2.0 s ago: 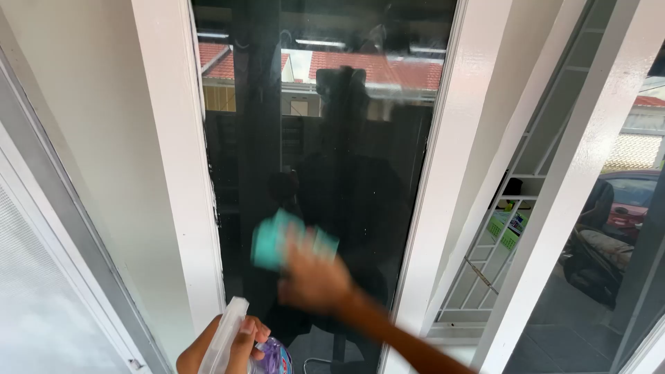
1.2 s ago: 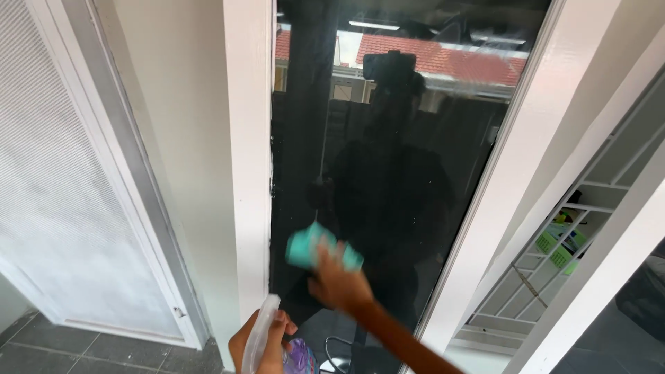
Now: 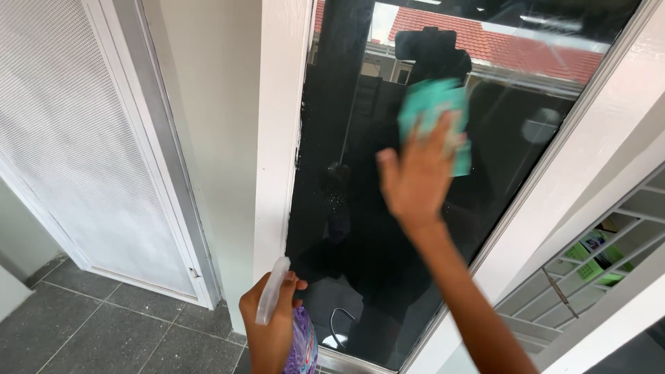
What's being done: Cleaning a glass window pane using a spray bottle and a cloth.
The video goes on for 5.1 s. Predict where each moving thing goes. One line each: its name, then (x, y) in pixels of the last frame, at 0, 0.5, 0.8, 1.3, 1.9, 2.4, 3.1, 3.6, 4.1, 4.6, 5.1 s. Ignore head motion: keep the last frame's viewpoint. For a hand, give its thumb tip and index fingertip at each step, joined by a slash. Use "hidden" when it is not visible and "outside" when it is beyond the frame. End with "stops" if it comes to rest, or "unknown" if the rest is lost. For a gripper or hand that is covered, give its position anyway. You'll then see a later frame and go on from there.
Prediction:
spray bottle of purple glass cleaner: (295, 330) (290, 333) (295, 328) (311, 324) (325, 325) (338, 326) (377, 332) (451, 215) (351, 165) (348, 156) (321, 186)
teal cleaning cloth: (434, 123) (356, 125) (318, 226) (448, 49) (455, 57) (397, 250) (396, 289) (469, 216) (500, 110) outside outside
left hand: (290, 275)/(295, 272) (288, 282)/(295, 287) (288, 282)/(297, 288) (299, 279)/(307, 282) (321, 277)/(327, 281) (337, 283)/(338, 284) (380, 281)/(382, 288) outside/(567, 36) outside outside outside
right hand: (380, 152)/(413, 120) (336, 173)/(345, 129) (312, 270)/(316, 219) (385, 114)/(420, 57) (408, 119)/(439, 63) (390, 291)/(389, 252) (376, 321)/(388, 290) (412, 256)/(440, 210) (427, 170)/(471, 100) (438, 27)/outside outside

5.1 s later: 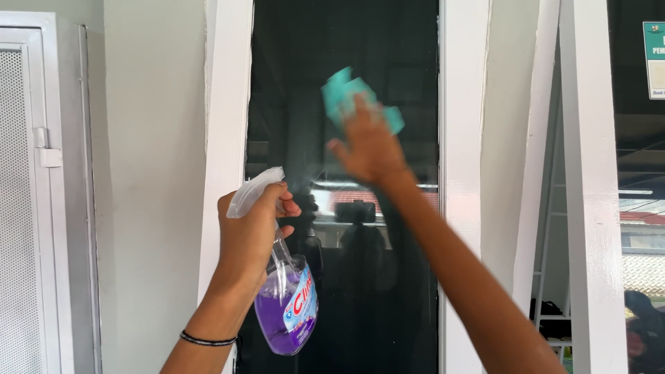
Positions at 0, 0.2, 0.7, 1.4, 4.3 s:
spray bottle of purple glass cleaner: (284, 286) (273, 281) (261, 279) (250, 280) outside
teal cleaning cloth: (356, 104) (294, 219) (332, 88) (357, 94) (405, 236)
left hand: (281, 186)/(290, 197) (271, 183)/(280, 194) (255, 182)/(263, 197) (249, 188)/(259, 197) outside
right hand: (329, 143)/(342, 103) (274, 270)/(263, 240) (310, 114)/(320, 85) (331, 137)/(336, 108) (377, 286)/(384, 252)

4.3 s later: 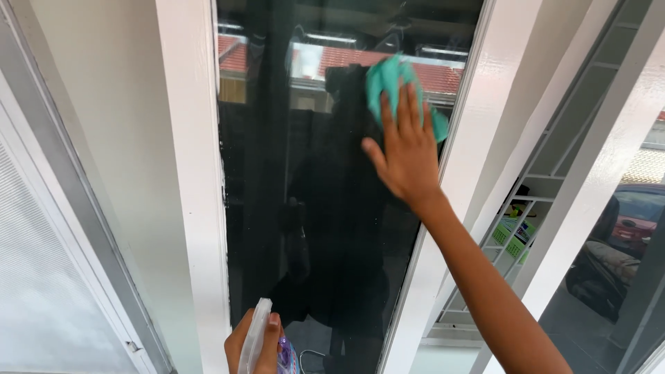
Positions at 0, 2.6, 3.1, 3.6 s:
spray bottle of purple glass cleaner: (275, 348) hidden hidden (299, 342)
teal cleaning cloth: (401, 96) (367, 152) (340, 229) (321, 284)
right hand: (353, 157)/(369, 115) (348, 206)/(352, 170) (337, 270)/(330, 239) (327, 317)/(309, 286)

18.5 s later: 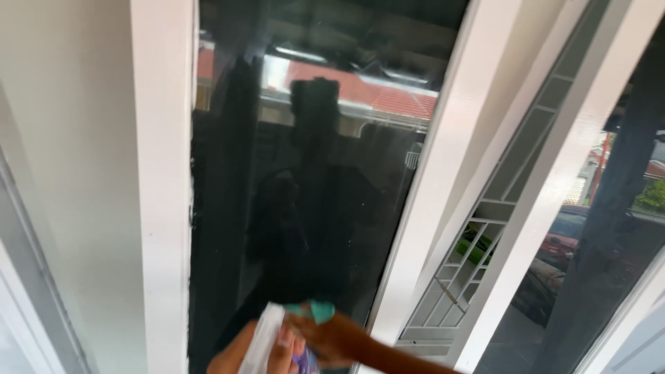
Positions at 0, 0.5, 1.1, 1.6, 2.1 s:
spray bottle of purple glass cleaner: (283, 348) (312, 292) (262, 289) (216, 276) (194, 271)
teal cleaning cloth: (312, 311) (343, 278) outside (273, 90) outside
left hand: (291, 323)/(288, 319) (313, 215)/(323, 231) (237, 200)/(249, 201) (195, 203)/(194, 197) (170, 200)/(175, 200)
right hand: (297, 342)/(291, 315) (310, 329)/(307, 298) (378, 43)/outside (278, 159)/(283, 116) outside

